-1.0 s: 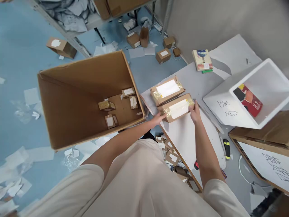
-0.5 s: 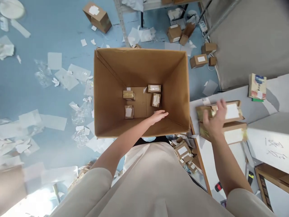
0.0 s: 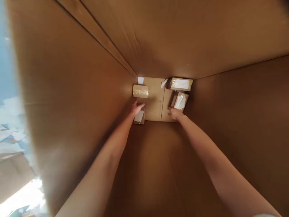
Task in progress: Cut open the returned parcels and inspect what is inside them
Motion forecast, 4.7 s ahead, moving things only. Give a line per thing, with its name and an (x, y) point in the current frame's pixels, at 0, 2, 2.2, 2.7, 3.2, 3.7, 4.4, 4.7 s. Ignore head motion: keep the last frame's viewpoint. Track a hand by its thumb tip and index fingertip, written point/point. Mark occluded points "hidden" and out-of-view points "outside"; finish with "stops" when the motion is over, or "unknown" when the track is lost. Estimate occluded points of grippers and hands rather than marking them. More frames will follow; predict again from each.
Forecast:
taped cardboard parcel with white labels: (141, 92) (159, 106) (171, 108) outside hidden outside outside outside
right hand: (165, 109)/(166, 106) (169, 110)/(172, 106) (185, 118)/(187, 109) outside unknown

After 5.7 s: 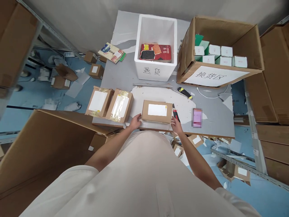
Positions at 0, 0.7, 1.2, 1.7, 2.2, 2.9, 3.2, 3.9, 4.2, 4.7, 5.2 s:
red and black utility knife: (176, 114) (176, 114) (176, 114) (176, 114) (176, 114) (176, 114) (176, 114) (176, 114) (175, 114) (156, 106) (151, 110)
left hand: (142, 120)/(142, 114) (144, 109)/(143, 114) (141, 109)/(144, 111) (144, 114)/(144, 106) (143, 112)/(144, 113) (141, 121)/(141, 113) (145, 121)/(144, 114) (142, 109)/(141, 114) (142, 111)/(140, 109) (150, 119)/(153, 113) (147, 119)/(153, 116)
right hand: (170, 122)/(171, 116) (170, 112)/(170, 117) (173, 114)/(169, 113) (165, 119)/(169, 111) (169, 114)/(169, 114) (169, 122)/(170, 115) (166, 122)/(167, 116) (175, 116)/(177, 115) (175, 120)/(178, 114) (163, 110)/(156, 104) (161, 112)/(149, 108)

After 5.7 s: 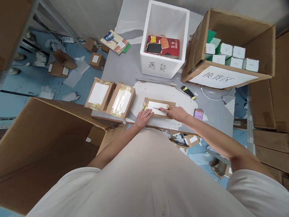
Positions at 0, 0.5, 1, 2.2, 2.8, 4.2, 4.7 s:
red and black utility knife: (163, 110) (199, 122) (192, 118) (187, 126) (175, 116) (187, 111) (189, 116)
left hand: (148, 116)/(154, 114) (149, 116)/(153, 114) (158, 116)/(156, 98) (159, 117)/(155, 101) (154, 110)/(152, 102) (150, 111)/(151, 97) (156, 115)/(157, 97)
right hand: (174, 113)/(163, 108) (199, 126)/(191, 118) (181, 121)/(182, 114) (180, 129)/(178, 120) (171, 112)/(172, 111) (181, 112)/(182, 108) (181, 118)/(182, 110)

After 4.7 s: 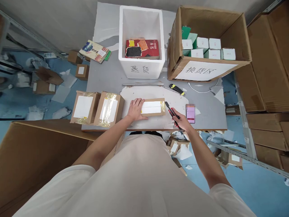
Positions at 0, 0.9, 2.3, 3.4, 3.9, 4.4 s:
taped cardboard parcel with white labels: (150, 107) (151, 107) (150, 114) (150, 108) stops
red and black utility knife: (173, 115) (176, 121) (169, 120) (150, 107) (169, 109) (178, 116)
left hand: (147, 118)/(145, 100) (148, 117)/(145, 99) (139, 126)/(136, 118) (144, 116)/(147, 114) (145, 115)/(147, 113) (146, 116)/(147, 110)
right hand: (172, 117)/(172, 108) (176, 125)/(173, 116) (162, 127)/(165, 122) (152, 110)/(143, 107) (173, 112)/(162, 109) (180, 119)/(178, 110)

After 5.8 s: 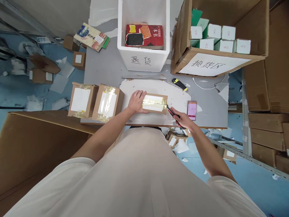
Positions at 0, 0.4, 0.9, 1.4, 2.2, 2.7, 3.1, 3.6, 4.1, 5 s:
red and black utility knife: (174, 115) (179, 121) (170, 102) (166, 111) (169, 113) (175, 105) (173, 111) (172, 107) (175, 112) (174, 123)
left hand: (148, 112)/(146, 92) (149, 113)/(146, 92) (140, 101)/(140, 98) (143, 109)/(140, 98) (138, 95)/(137, 93) (142, 109)/(141, 92) (148, 112)/(144, 94) (148, 111)/(144, 94) (147, 112)/(145, 95) (149, 111)/(147, 94)
right hand: (173, 118)/(171, 108) (177, 122)/(179, 113) (166, 100)/(169, 99) (162, 111)/(164, 109) (165, 113)/(168, 110) (171, 106)/(172, 104) (172, 110)/(173, 103) (173, 110)/(173, 102) (173, 113)/(171, 105) (173, 123)/(176, 115)

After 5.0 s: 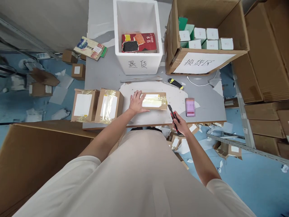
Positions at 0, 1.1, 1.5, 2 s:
red and black utility knife: (174, 119) (173, 113) (173, 113) hidden
left hand: (150, 110)/(146, 94) (148, 117)/(149, 106) (148, 115)/(145, 100) (139, 109)/(139, 89)
right hand: (174, 119)/(175, 111) (158, 99)/(155, 94) (158, 86)/(158, 89) (162, 109)/(158, 107)

